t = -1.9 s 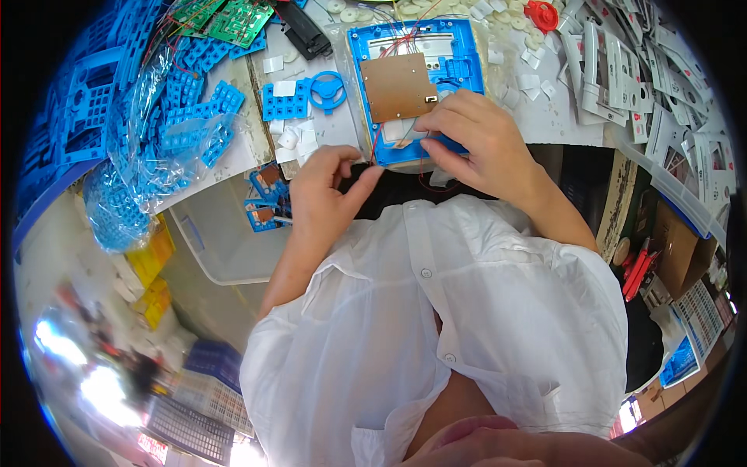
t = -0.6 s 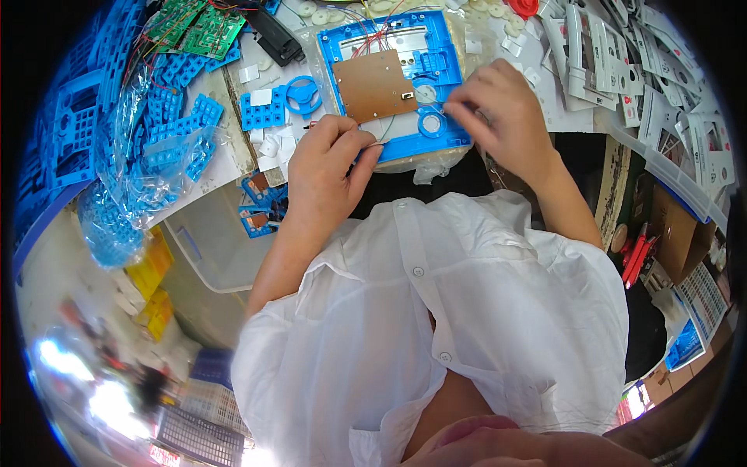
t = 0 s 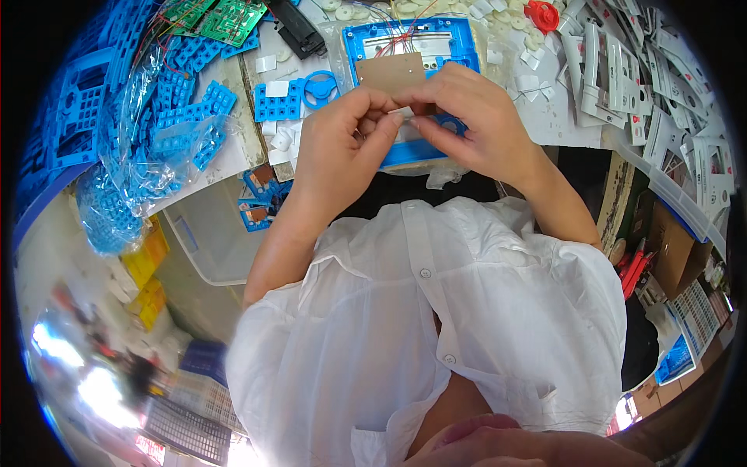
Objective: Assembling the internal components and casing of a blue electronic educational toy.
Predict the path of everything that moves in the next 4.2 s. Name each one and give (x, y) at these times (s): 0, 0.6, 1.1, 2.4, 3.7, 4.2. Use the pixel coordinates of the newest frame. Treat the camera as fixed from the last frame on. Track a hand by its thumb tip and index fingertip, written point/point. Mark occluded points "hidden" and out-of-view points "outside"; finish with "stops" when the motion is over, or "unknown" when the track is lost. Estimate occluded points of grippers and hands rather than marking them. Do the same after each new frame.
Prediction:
small copper-colored circuit board: (398, 113) (406, 128) (408, 131) (410, 105) (400, 114) (396, 115)
left hand: (394, 118)/(391, 108) (407, 139)/(399, 136) (404, 142)/(398, 139) (406, 132)/(403, 119) (389, 141)/(389, 132) (394, 137)/(388, 132)
right hand: (425, 123)/(405, 102) (423, 143)/(427, 137) (427, 148)/(427, 139) (417, 97)/(418, 102) (417, 120)/(421, 114) (417, 121)/(422, 117)

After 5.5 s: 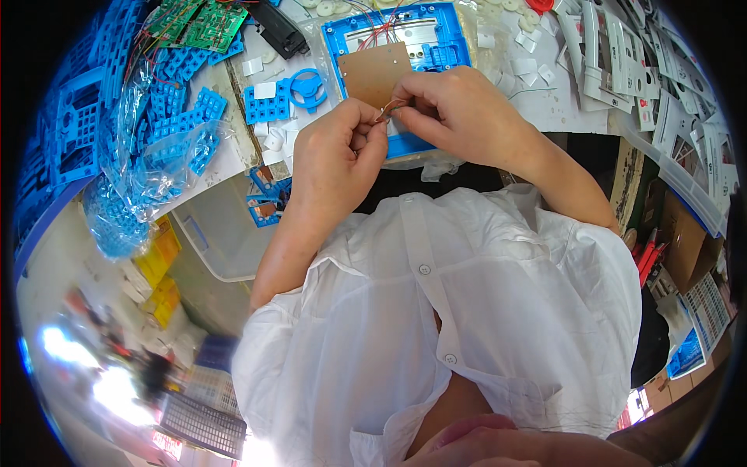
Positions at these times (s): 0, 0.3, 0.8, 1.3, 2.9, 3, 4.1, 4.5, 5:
small copper-colored circuit board: (385, 111) (384, 110) (386, 114) (383, 112) (400, 116) (400, 114) (390, 125) (385, 124) (381, 124)
left hand: (380, 128)/(375, 123) (383, 127)/(380, 122) (385, 127)/(383, 123) (387, 129)/(385, 123) (397, 132)/(394, 127) (397, 132)/(395, 125) (378, 125)/(370, 124) (378, 126)/(367, 133) (362, 129)/(349, 138)
right hand: (406, 116)/(408, 107) (410, 124)/(397, 107) (404, 129)/(392, 111) (409, 129)/(388, 109) (414, 123)/(418, 117) (416, 123)/(418, 116) (438, 132)/(414, 117) (413, 168)/(401, 131) (401, 185)/(392, 125)

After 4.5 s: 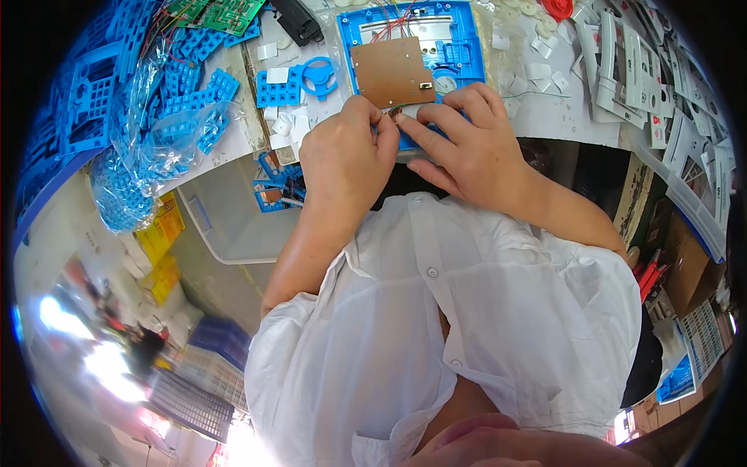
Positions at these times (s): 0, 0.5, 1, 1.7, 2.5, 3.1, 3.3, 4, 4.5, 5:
small switch on red wires: hidden hidden (329, 123) (329, 126) (447, 151) (477, 132) (473, 125) (423, 156) (438, 142) (464, 142)
white adhesive backing paper: (385, 121) (382, 119) (285, 145) hidden hidden hidden hidden hidden hidden hidden
left hand: (386, 119)/(375, 125) (371, 120)/(356, 128) (282, 143)/(280, 155) (334, 135)/(323, 121) (428, 152)/(435, 137) (419, 147)/(425, 118) (414, 132)/(409, 104) (412, 158)/(418, 144) (426, 144)/(430, 135) (436, 150)/(444, 140)
right hand: (418, 163)/(409, 125) (405, 179)/(400, 119) (408, 174)/(390, 118) (428, 171)/(404, 119) (452, 165)/(458, 146) (473, 138)/(482, 129) (475, 136)/(476, 119) (444, 167)/(433, 155) (448, 164)/(443, 146) (474, 156)/(470, 142)

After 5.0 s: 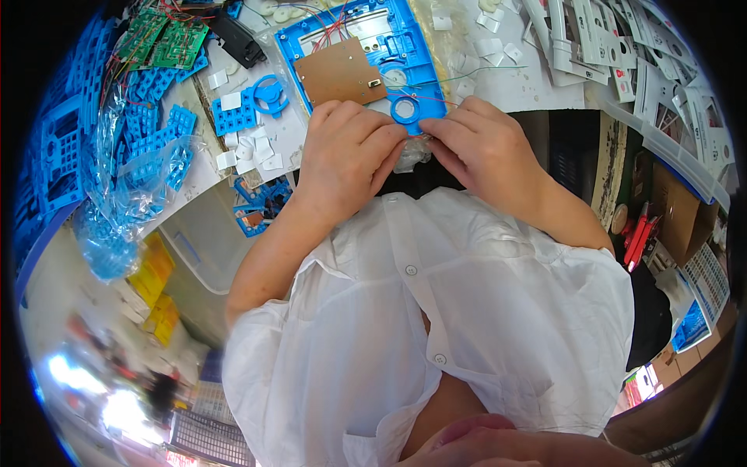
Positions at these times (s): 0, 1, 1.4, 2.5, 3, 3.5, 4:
large brown circuit board with wires: (340, 75) (345, 78) (347, 83) (355, 80) (355, 82) (352, 77) (331, 81)
small switch on red wires: (423, 132) (438, 118) (450, 116) (429, 123) stops
left hand: (398, 145)/(403, 133) (402, 149)/(401, 129) (420, 160)/(441, 127) (323, 54)/(316, 34) (330, 43)/(327, 36) (313, 33)/(313, 39) (307, 19)/(302, 22)
right hand: (436, 144)/(429, 131) (459, 125)/(451, 119) (459, 113)/(447, 101) (341, 39)/(351, 28) (345, 41)/(354, 40) (346, 28)/(356, 23) (361, 108)/(353, 93)

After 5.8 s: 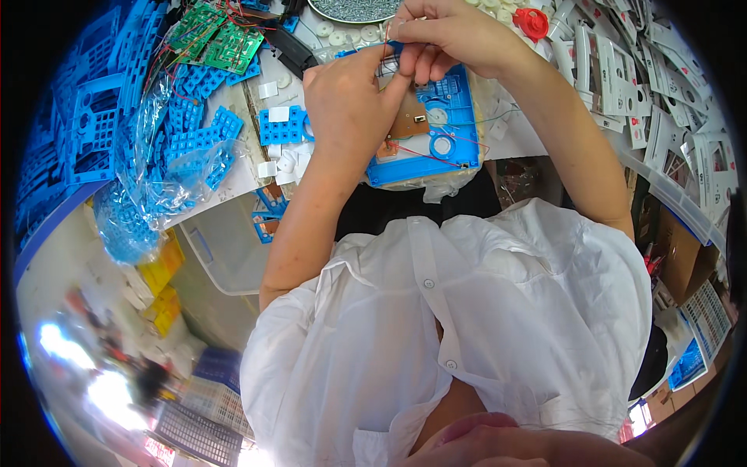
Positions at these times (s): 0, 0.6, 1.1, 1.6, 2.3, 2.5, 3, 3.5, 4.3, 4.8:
left hand: (403, 75)/(389, 56) (404, 65)/(391, 62) (385, 73)/(384, 61) (395, 87)/(402, 70) (393, 99)/(420, 86) (392, 99)/(421, 87) (400, 94)/(416, 85) (382, 57)/(365, 55) (378, 67)/(362, 68) (360, 48)/(355, 43)
right hand: (393, 33)/(396, 48) (403, 38)/(412, 51) (414, 31)/(417, 24) (428, 93)/(432, 86) (440, 101)/(441, 90) (451, 112)/(449, 98) (444, 109)/(444, 103) (437, 96)/(429, 89) (432, 86)/(432, 77) (436, 87)/(436, 77)

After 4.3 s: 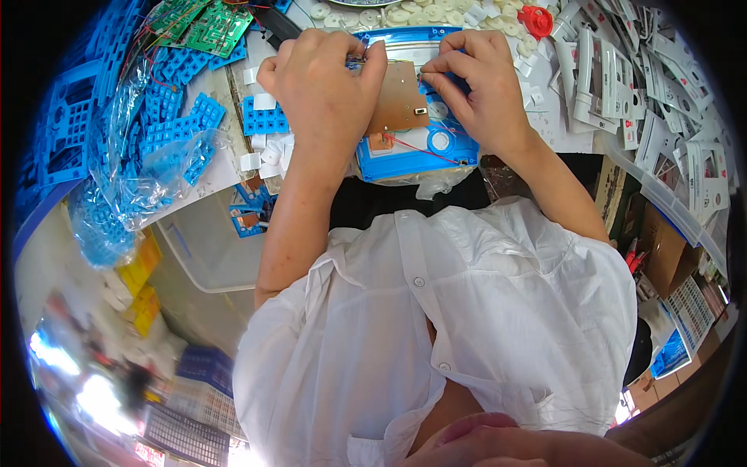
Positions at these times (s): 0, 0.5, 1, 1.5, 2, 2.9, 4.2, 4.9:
large brown circuit board with wires: (396, 99) (390, 98) (399, 100) (400, 112) (396, 117) (385, 103) stops
left hand: (376, 53)/(358, 54) (359, 32)/(353, 27) (398, 54)/(397, 50) (408, 73)/(403, 71) (415, 80)/(410, 75) (400, 74)/(401, 67) (378, 118)/(381, 106) (373, 52)/(365, 42)
right hand: (432, 77)/(433, 67) (436, 77)/(438, 67) (433, 75)/(432, 64) (448, 110)/(427, 86) (446, 108)/(432, 88) (447, 111)/(435, 89) (445, 111)/(427, 86) (439, 109)/(431, 86)

